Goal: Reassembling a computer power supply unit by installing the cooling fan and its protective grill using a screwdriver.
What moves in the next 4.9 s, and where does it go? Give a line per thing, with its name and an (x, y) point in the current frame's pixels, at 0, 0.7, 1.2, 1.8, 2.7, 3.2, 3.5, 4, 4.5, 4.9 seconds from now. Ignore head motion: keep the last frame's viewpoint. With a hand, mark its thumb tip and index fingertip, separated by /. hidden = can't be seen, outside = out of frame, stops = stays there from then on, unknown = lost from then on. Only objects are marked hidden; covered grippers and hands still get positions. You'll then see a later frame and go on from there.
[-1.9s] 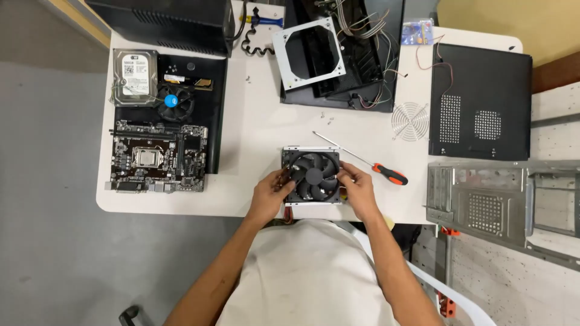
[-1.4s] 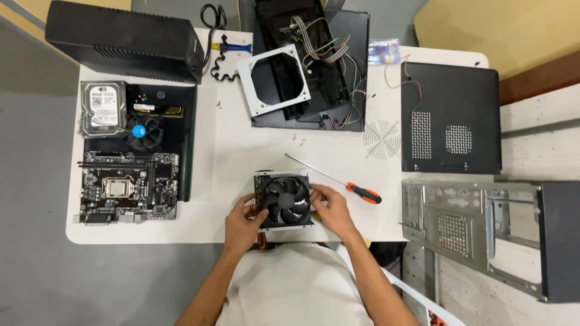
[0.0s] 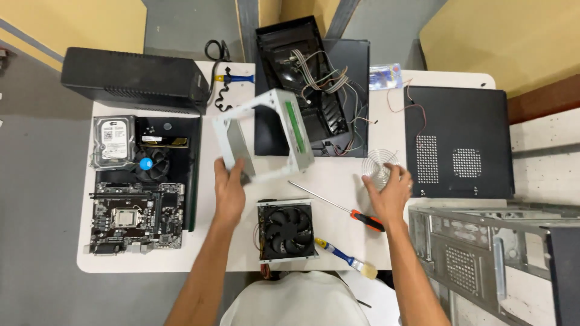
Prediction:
silver power supply cover: (263, 136) (279, 233) (277, 233) (280, 230) (282, 228) (278, 232) (281, 233) stops
left hand: (241, 162)/(236, 161) (251, 241)/(243, 230) (249, 240)/(236, 228) (256, 235)/(252, 226) (263, 228)/(250, 201) (262, 233)/(248, 201) (267, 277)/(257, 202) (266, 280)/(257, 201) (268, 272)/(252, 198) (267, 274)/(256, 207)
right hand: (365, 179)/(385, 165) (302, 238)/(318, 214) (299, 238)/(315, 215) (304, 228)/(310, 214) (302, 236)/(306, 200) (289, 268)/(304, 200) (301, 265)/(305, 203) (302, 267)/(310, 207) (304, 246)/(313, 214) (306, 247)/(314, 217)

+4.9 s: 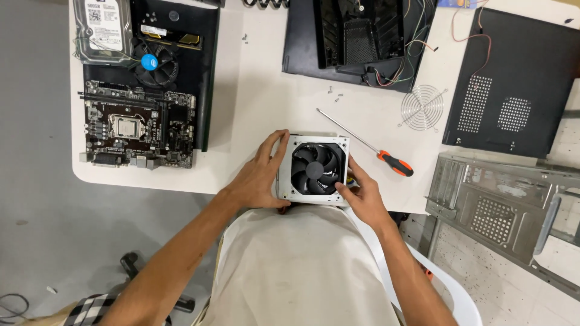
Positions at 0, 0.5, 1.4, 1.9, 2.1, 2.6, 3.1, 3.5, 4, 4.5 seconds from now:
left hand: (293, 207)/(288, 134) (293, 207)/(291, 138) (292, 206)/(293, 138) (288, 203)/(299, 141) (290, 203)/(299, 143) (290, 202)/(299, 139) (295, 209)/(296, 133) (291, 200)/(289, 132) (281, 196)/(282, 123) (286, 191)/(259, 139)
right hand: (335, 184)/(346, 154) (343, 190)/(352, 161) (342, 188)/(349, 163) (331, 208)/(339, 146) (331, 208)/(342, 149) (330, 205)/(343, 149) (331, 204)/(345, 146) (330, 204)/(350, 146) (324, 204)/(341, 142) (320, 188)/(346, 159)

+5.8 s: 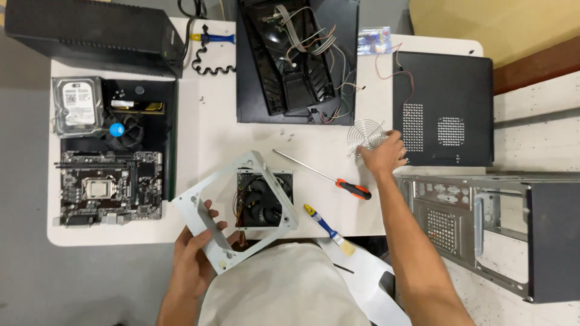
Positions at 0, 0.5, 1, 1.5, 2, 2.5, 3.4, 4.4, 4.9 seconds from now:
silver power supply cover: (234, 211) (219, 210) (208, 221) (252, 223) (279, 234) (276, 246) (253, 258) (233, 254) (204, 212)
round wire fan grill: (366, 138) (359, 147) (367, 147) (263, 223) (284, 239) (281, 249) (260, 257) (240, 254) (212, 211)
left hand: (210, 229)/(210, 205) (196, 230)/(190, 207) (184, 239)/(180, 223) (228, 228)/(216, 192) (250, 235)/(254, 199) (247, 248)/(249, 209) (215, 265)/(218, 228) (220, 256)/(199, 230) (189, 214)/(185, 207)
right hand: (359, 148)/(388, 137) (363, 157)/(380, 143) (366, 152)/(383, 141) (277, 232)/(298, 202) (303, 248)/(325, 224) (287, 258)/(319, 226) (265, 263)/(300, 222) (294, 201)/(297, 194) (291, 204)/(295, 194)

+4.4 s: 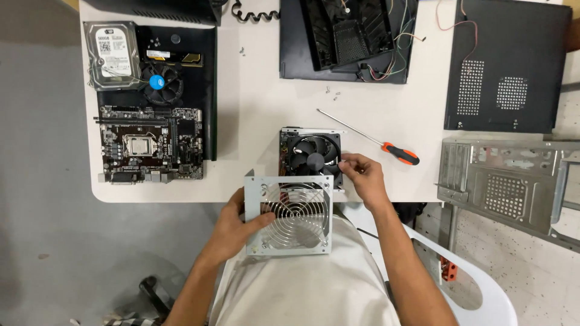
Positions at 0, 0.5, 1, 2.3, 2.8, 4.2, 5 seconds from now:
silver power supply cover: (289, 215) (256, 171) (249, 164) (306, 163) (304, 170) (315, 171) (312, 170)
black power supply cooling fan: (314, 160) (315, 162) (316, 163) (309, 164) (309, 174) stops
round wire fan grill: (297, 215) (264, 171) (255, 165) (311, 163) (311, 171) stops
left hand: (281, 215)/(250, 190) (245, 172)/(233, 166) (234, 166)/(229, 162) (296, 162)/(282, 157) (302, 168)/(271, 146) (330, 139)/(342, 138) (328, 138)/(343, 134)
right hand: (339, 165)/(342, 158) (338, 167)/(341, 157) (341, 165)/(341, 156) (365, 177)/(326, 164) (331, 199)/(312, 177) (335, 188)/(313, 174) (333, 187)/(312, 174)

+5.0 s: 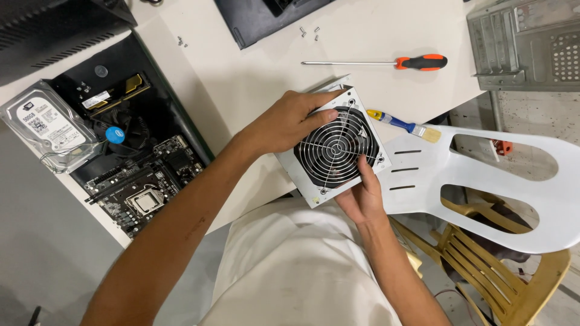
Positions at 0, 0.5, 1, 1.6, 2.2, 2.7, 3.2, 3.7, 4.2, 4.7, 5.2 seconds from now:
silver power supply cover: (333, 148) (332, 148) (333, 148) (335, 150) (332, 149) (324, 150) (332, 141) (332, 135) (335, 139) (336, 142) (337, 143)
black power supply cooling fan: (335, 148) (336, 148) (337, 149) (338, 151) (337, 149) (330, 153) (336, 140) (337, 133) (341, 137) stops
round wire fan grill: (336, 147) (336, 148) (335, 148) (338, 151) (337, 149) (330, 153) (336, 140) (337, 133) (341, 137) stops
small silver screw: (317, 29) (317, 29) (317, 29) (317, 29) (317, 29) (317, 29) (324, 31) (330, 32) (321, 34) (363, 91) (361, 95)
left hand: (338, 110)/(352, 91) (346, 153)/(341, 115) (350, 153)/(344, 117) (355, 127)/(343, 130) (350, 145)/(337, 132) (342, 146)/(336, 130) (351, 130)/(344, 113) (351, 124)/(343, 108) (353, 127)/(345, 111) (357, 132)/(347, 116) (356, 133)/(346, 113)
right hand: (364, 151)/(333, 147) (362, 153)/(340, 144) (359, 156)/(348, 144) (360, 157)/(351, 146) (360, 157)/(349, 146) (413, 173)/(406, 163) (325, 31)/(317, 20) (337, 40)/(333, 36) (325, 38)/(321, 35) (369, 94)/(366, 94) (366, 100)/(368, 95)

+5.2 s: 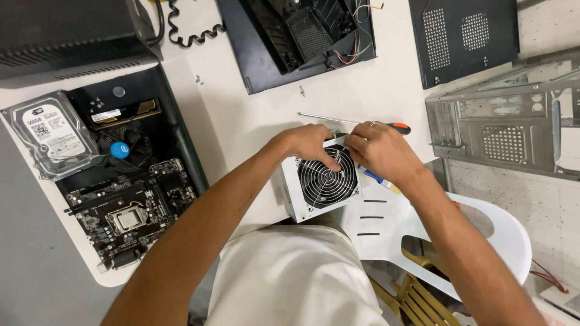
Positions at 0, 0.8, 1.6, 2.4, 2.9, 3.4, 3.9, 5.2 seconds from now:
black power supply cooling fan: (327, 177) (327, 178) (326, 176) (326, 175) (317, 182) stops
small silver screw: hidden hidden hidden (312, 89) (305, 163) (295, 160) stops
left hand: (340, 172)/(331, 156) (341, 167)/(333, 153) (337, 167)/(329, 152) (338, 168)/(329, 154) (327, 160)/(329, 153) (335, 152)/(329, 152) (342, 151)/(332, 154) (346, 150)/(333, 155)
right hand: (349, 148)/(351, 144) (348, 144)/(348, 145) (321, 97)/(316, 91) (309, 89)/(309, 88) (310, 161)/(309, 163) (299, 156)/(298, 159) (298, 157)/(299, 160) (303, 161)/(293, 161)

